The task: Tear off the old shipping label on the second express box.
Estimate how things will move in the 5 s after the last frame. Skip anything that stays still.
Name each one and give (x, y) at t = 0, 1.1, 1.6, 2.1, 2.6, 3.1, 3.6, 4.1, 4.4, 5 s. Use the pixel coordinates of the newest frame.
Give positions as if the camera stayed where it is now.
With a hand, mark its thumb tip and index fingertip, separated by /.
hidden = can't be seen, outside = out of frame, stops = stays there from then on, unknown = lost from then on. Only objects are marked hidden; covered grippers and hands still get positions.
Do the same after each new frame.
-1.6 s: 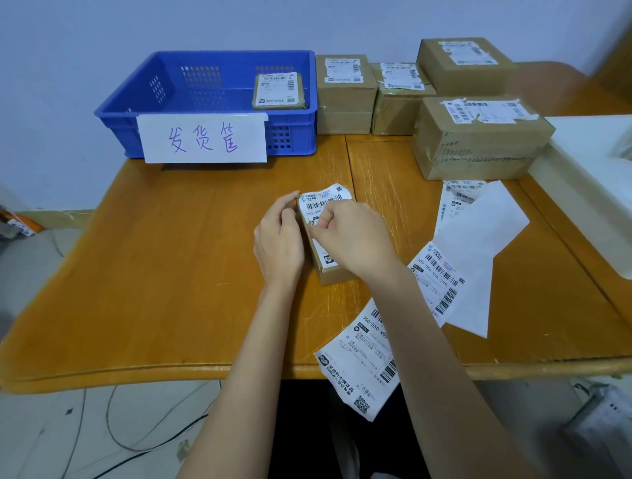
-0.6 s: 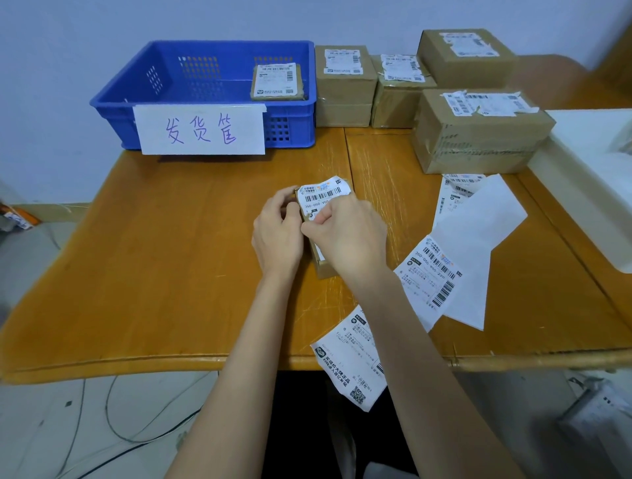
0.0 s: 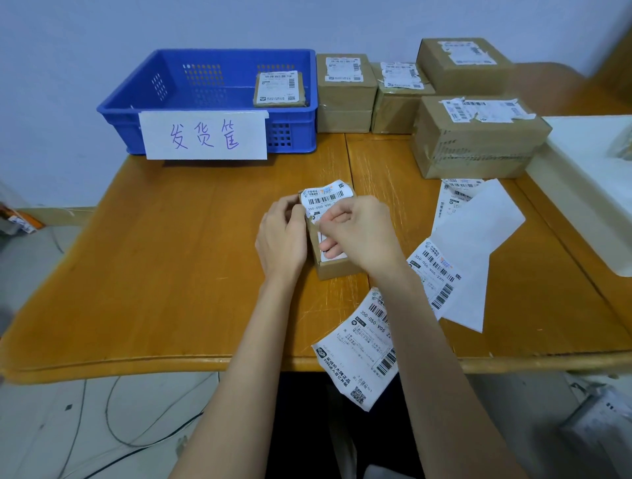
small brown cardboard box: (329, 237) (329, 237) (332, 237) (332, 236) (335, 237) (336, 236) (338, 234) (337, 236) (342, 231) (345, 226)
old worn shipping label: (330, 217) (332, 216) (334, 217) (335, 215) (336, 215) (336, 215) (336, 211) (338, 216) (345, 212) (345, 206)
left hand: (297, 206)/(306, 195) (291, 202)/(301, 196) (291, 201)/(300, 198) (293, 202)/(301, 199) (294, 202)/(301, 198) (294, 201)/(299, 198) (297, 200)/(302, 196) (299, 198)/(307, 205) (306, 200)/(313, 190) (316, 198)/(320, 200)
right hand: (327, 219)/(323, 226) (310, 244)/(327, 241) (325, 232)/(330, 238) (317, 246)/(329, 240) (342, 247)/(347, 245) (348, 252)/(350, 245) (351, 237)/(352, 240) (344, 260)/(347, 245) (343, 247)/(355, 242) (363, 225)/(362, 238)

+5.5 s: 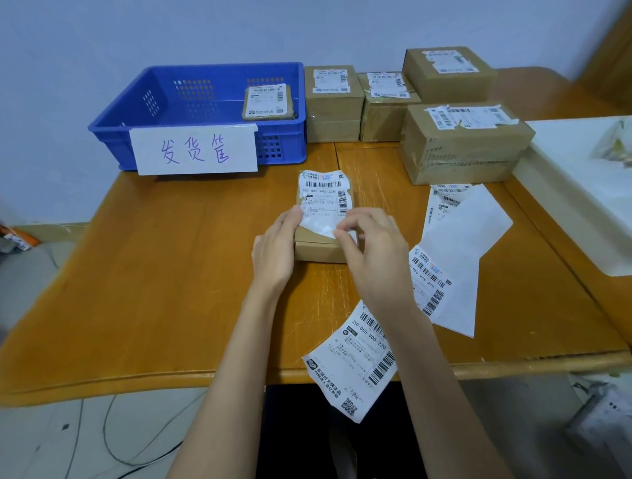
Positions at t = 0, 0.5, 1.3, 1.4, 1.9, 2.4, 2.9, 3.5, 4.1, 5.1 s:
left hand: (295, 201)/(308, 205) (291, 209)/(309, 213) (294, 211)/(313, 226) (293, 210)/(311, 233) (294, 209)/(314, 220) (296, 208)/(316, 222) (297, 209)/(315, 225) (299, 210)/(317, 231) (296, 209)/(314, 226) (295, 210)/(310, 232)
right hand: (341, 229)/(340, 229) (340, 223)/(342, 228) (348, 228)/(349, 223) (348, 232)/(350, 227) (357, 226)/(354, 224) (336, 229)/(344, 238) (349, 222)/(347, 235) (341, 216)/(349, 227) (345, 215)/(347, 240) (356, 218)/(357, 216)

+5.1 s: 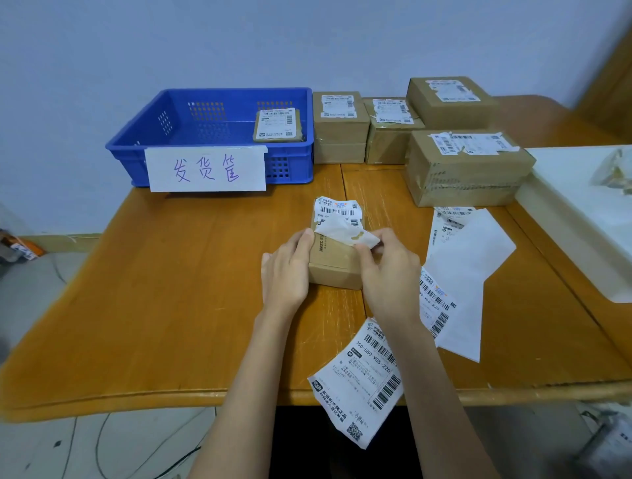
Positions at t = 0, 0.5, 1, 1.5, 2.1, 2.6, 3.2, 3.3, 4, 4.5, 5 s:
old worn shipping label: (342, 222) (340, 220) (344, 221) (341, 223) (343, 220) (344, 220) (347, 220) (345, 219) (348, 234) (352, 234) (352, 228)
left hand: (302, 230)/(317, 252) (304, 228)/(316, 247) (303, 228)/(317, 250) (301, 229)/(312, 248) (305, 231)/(320, 245) (305, 229)/(318, 232) stops
right hand: (362, 239)/(363, 237) (349, 245)/(362, 234) (366, 234)/(366, 239) (340, 239)/(351, 238) (342, 227)/(355, 229) (344, 229)/(352, 224) (350, 233)/(357, 225) (343, 228)/(357, 201) (339, 206)/(334, 207) (347, 201)/(343, 205) (365, 211)/(364, 204)

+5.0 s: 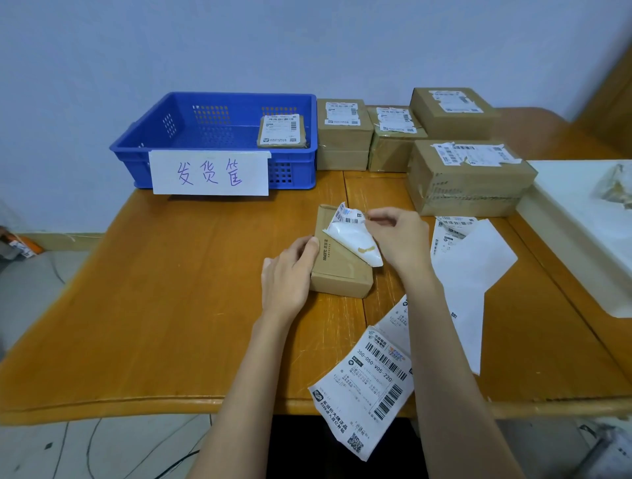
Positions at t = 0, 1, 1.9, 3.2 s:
old worn shipping label: (354, 235) (349, 230) (353, 232) (376, 215)
left hand: (312, 234)/(320, 235) (309, 235)/(318, 235) (308, 235)/(317, 234) (316, 232)/(307, 229)
right hand: (367, 219)/(367, 211) (363, 224)/(365, 223) (367, 217)/(361, 221) (361, 231)/(403, 186)

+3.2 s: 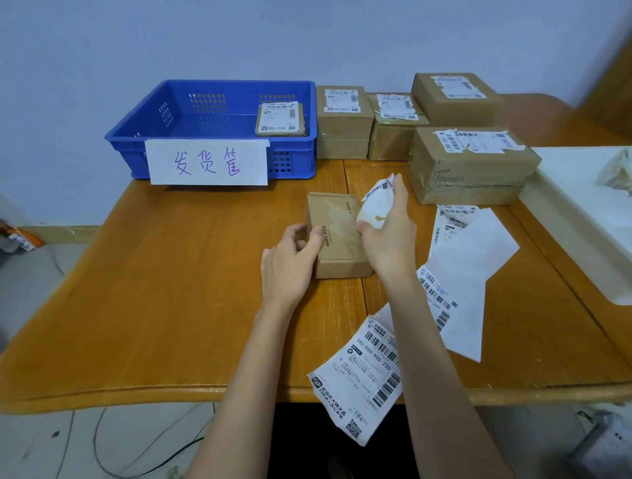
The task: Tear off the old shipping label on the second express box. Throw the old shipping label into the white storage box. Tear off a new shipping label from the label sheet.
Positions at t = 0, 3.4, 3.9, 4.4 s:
old worn shipping label: (376, 203) hidden hidden outside

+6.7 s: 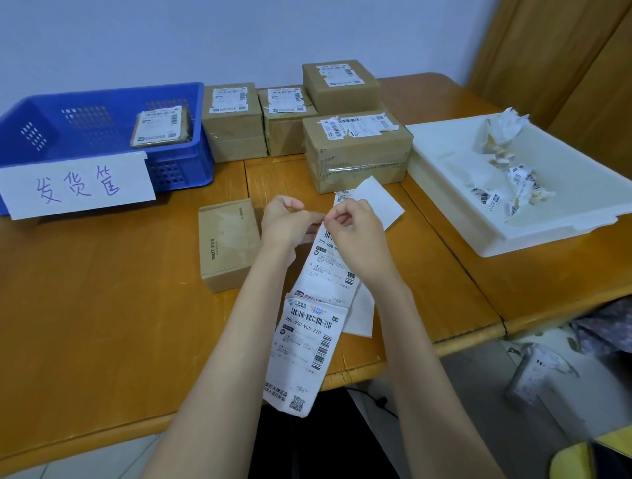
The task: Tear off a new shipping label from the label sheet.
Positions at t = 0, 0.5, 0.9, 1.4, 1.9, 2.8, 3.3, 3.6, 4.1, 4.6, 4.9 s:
strip of new shipping labels: (328, 269) (329, 266) (333, 260) (340, 250) (328, 249) (326, 246) (322, 243) stops
left hand: (324, 216)/(303, 203) (326, 213)/(299, 203) (328, 211)/(310, 205) (335, 171)/(337, 194) (309, 197)/(318, 206) (309, 203)/(312, 212) (315, 204)/(325, 210) (312, 206)/(319, 211) (303, 208)/(309, 205) (301, 205)/(305, 207) (290, 197)/(300, 202)
right hand: (329, 219)/(323, 220) (330, 220)/(326, 224) (352, 192)/(352, 223) (338, 184)/(340, 207) (323, 207)/(317, 222) (341, 183)/(322, 234) (311, 207)/(334, 230) (317, 207)/(328, 229) (329, 206)/(337, 234) (336, 207)/(341, 237) (336, 215)/(332, 231)

